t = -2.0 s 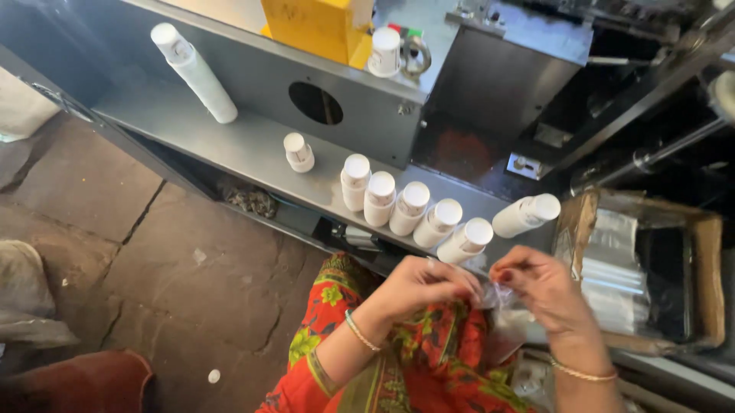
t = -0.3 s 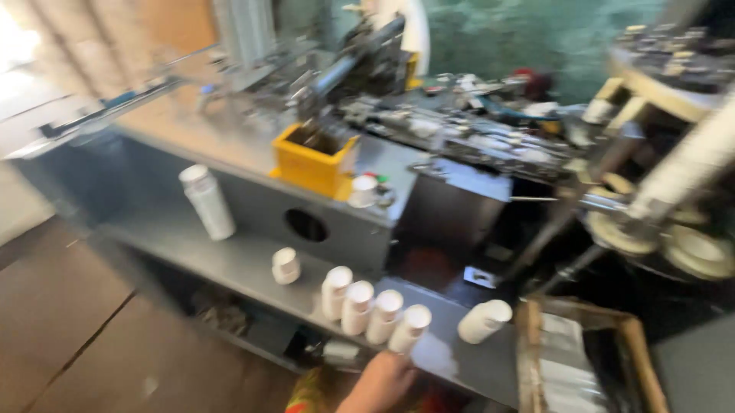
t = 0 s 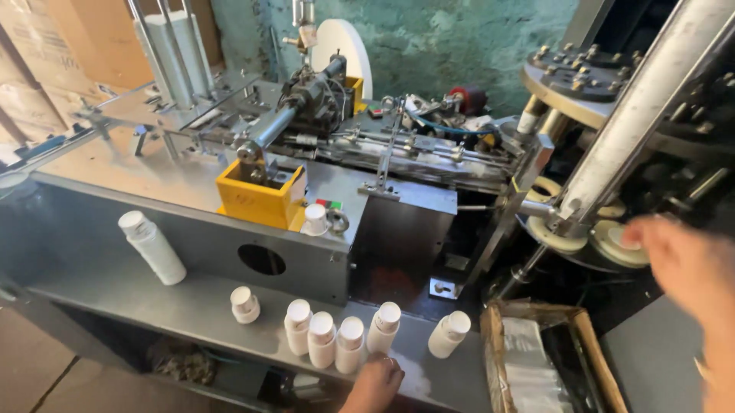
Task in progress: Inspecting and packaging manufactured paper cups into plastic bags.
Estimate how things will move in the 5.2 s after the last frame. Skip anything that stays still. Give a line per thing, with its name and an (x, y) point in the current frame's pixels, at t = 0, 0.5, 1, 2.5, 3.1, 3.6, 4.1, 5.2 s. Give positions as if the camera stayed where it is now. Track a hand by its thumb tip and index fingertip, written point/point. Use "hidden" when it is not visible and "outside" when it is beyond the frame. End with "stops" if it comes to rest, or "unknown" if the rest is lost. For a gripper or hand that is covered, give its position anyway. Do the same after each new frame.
stack of white paper cups: (384, 328) (378, 311) stops
long stack of white paper cups: (647, 103) hidden hidden (422, 338) (407, 329) (406, 330) (433, 352) (406, 351)

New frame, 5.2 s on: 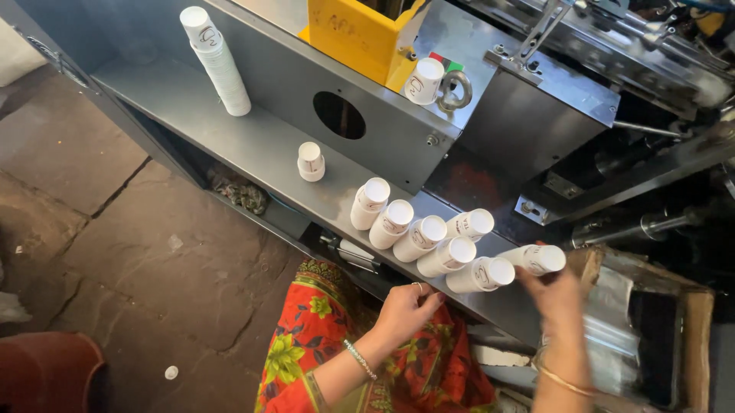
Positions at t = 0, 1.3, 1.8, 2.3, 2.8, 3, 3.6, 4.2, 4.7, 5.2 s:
stack of white paper cups: (529, 260) (513, 283) (534, 263) (524, 259) stops
short stack of paper cups: hidden hidden hidden hidden (528, 262) (520, 261) (460, 118) (413, 78) (421, 74) (421, 74)
few nested paper cups: hidden hidden hidden hidden hidden hidden (406, 252) (406, 254) (449, 281) (483, 305)
left hand: (441, 297)/(435, 299) (473, 296)/(465, 305) (462, 317)/(448, 323) (464, 318)/(450, 325) (449, 310)/(438, 316) (445, 306)/(441, 313) (388, 266)/(391, 272) (382, 261)/(389, 267) (415, 285)/(422, 303) (452, 306)/(458, 326)
right hand: (520, 273)/(534, 255) (494, 298)/(521, 265) (516, 276)/(543, 265) (514, 295)/(524, 273) (527, 279)/(542, 252) (527, 273)/(539, 245) (467, 130)/(480, 116) (421, 85)/(424, 68) (461, 311)/(459, 269) (547, 336)/(566, 290)

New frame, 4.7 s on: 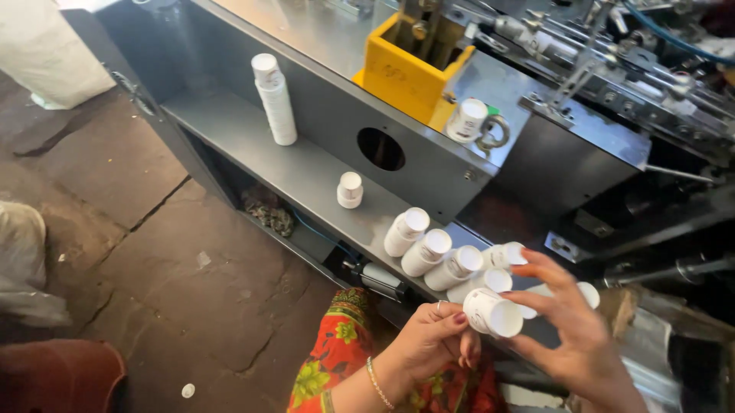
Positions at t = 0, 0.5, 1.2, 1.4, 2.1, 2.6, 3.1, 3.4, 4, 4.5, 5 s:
stack of white paper cups: (568, 298) (568, 298) (568, 298) (568, 298) (579, 319) (543, 316) (587, 296) (564, 297) stops
few nested paper cups: (493, 312) (525, 339) hidden hidden hidden hidden hidden hidden hidden hidden hidden
clear plastic bag: hidden hidden hidden hidden hidden hidden hidden hidden (670, 333) outside (542, 408)
left hand: (459, 313)/(466, 332) (494, 338)/(500, 358) (495, 352)/(502, 363) (487, 347)/(494, 356) (491, 326)/(491, 338) (500, 326)/(494, 340) (495, 340)/(487, 348) (486, 344)/(478, 353) (502, 356)/(493, 370) (533, 382)/(527, 383) (513, 371)/(510, 384)
right hand: (509, 341)/(510, 300) (599, 371)/(616, 328) (517, 322)/(535, 282) (566, 312)/(594, 276) (542, 328)/(561, 297) (516, 332)/(533, 304) (553, 302)/(582, 292) (585, 318)/(602, 307) (666, 352)/(668, 338) outside/(557, 405) (534, 385)/(531, 380)

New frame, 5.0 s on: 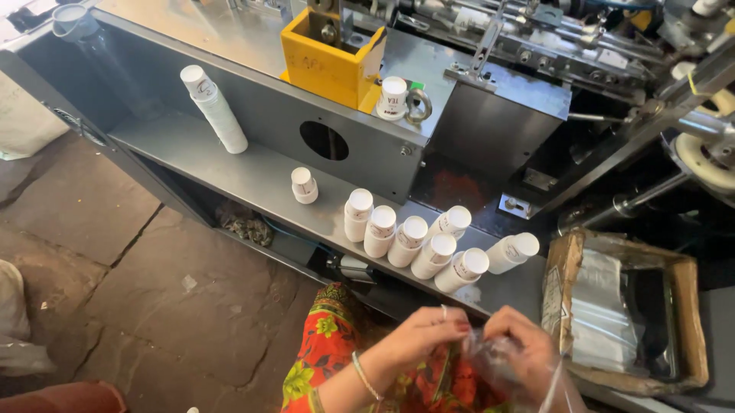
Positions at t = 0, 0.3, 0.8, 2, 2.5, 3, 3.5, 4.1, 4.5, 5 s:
stack of white paper cups: (450, 224) (450, 224) (450, 224) (450, 224) (450, 224) (450, 224) (449, 223) (464, 271) stops
long stack of white paper cups: (462, 271) (462, 271) (461, 294) hidden hidden hidden hidden hidden hidden hidden
clear plastic bag: (496, 358) (495, 348) (500, 290) hidden hidden hidden hidden hidden hidden hidden
clear plastic bag: hidden hidden hidden hidden (600, 294) (499, 336) (431, 370) (467, 369) (479, 353) (488, 362)
left hand: (463, 328)/(463, 341) (486, 364)/(476, 361) (432, 297)/(435, 297) (495, 334)/(492, 337) (484, 329)/(481, 335) (481, 313)/(485, 317) (460, 329)/(447, 332) (459, 354)/(468, 346) (462, 335)/(475, 320) (479, 368)/(468, 364)
right hand: (491, 338)/(488, 335) (479, 308)/(479, 313) (473, 295)/(468, 281) (625, 362)/(622, 358) (611, 287)/(616, 284) (515, 348)/(511, 349) (457, 235)/(462, 220) (492, 306)/(496, 290) (498, 354)/(491, 356) (476, 319)/(477, 323)

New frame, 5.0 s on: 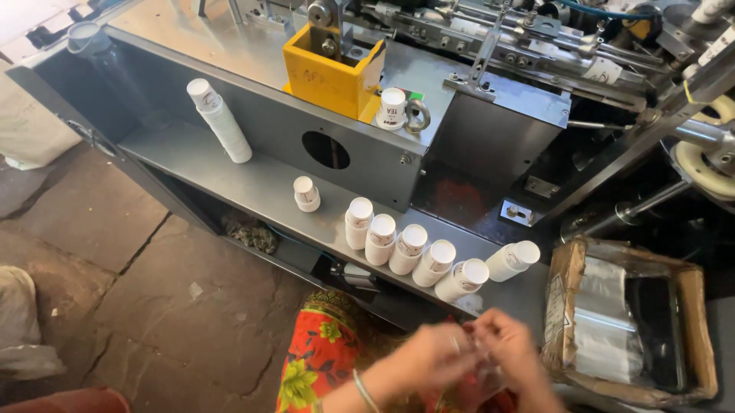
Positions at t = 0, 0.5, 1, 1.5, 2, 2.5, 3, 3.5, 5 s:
stack of white paper cups: (462, 280) (461, 298) (475, 385) (501, 392) hidden hidden hidden hidden hidden
clear plastic bag: (487, 369) (473, 263) (469, 354) (507, 379) hidden hidden hidden hidden hidden
long stack of white paper cups: hidden hidden outside outside outside (694, 209) (562, 279) (483, 320) (459, 282)
left hand: (476, 375)/(465, 371) (433, 300)/(435, 299) (462, 306)/(467, 303) (501, 387)/(509, 364) (475, 343)/(475, 345) (456, 323)/(455, 326) (456, 309)/(461, 318) (451, 339)/(445, 320) (444, 306)/(443, 305)
right hand: (476, 326)/(477, 329) (473, 289)/(471, 277) (471, 344)/(467, 341) (516, 411)/(531, 390) outside outside (644, 329)/(646, 288) (525, 332)/(522, 294) (481, 304)/(480, 268)

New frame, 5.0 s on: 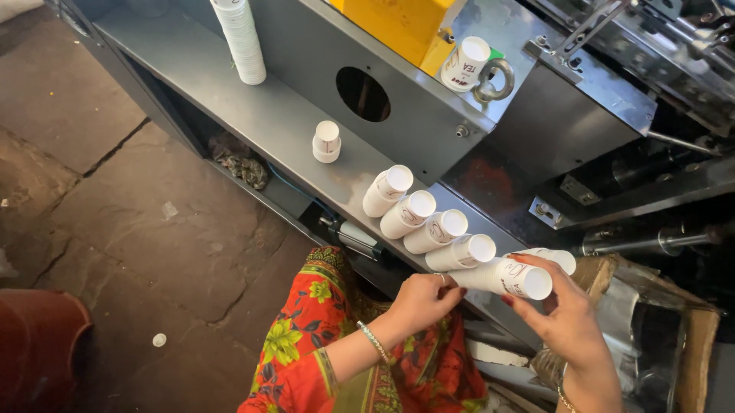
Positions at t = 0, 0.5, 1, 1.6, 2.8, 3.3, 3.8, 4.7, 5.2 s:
stack of white paper cups: (549, 260) (549, 260) (549, 260) (512, 298) (521, 286) stops
left hand: (460, 291)/(457, 289) (480, 289)/(470, 301) (467, 297)/(457, 298) (465, 292)/(464, 291) (473, 324)/(456, 332) (486, 337)/(472, 342) (486, 337)/(472, 339) (493, 351)/(480, 349) (485, 353)/(471, 352)
right hand: (508, 299)/(517, 261) (506, 302)/(517, 263) (576, 285)/(602, 254) (515, 315)/(533, 285) (541, 264)/(556, 251) unknown

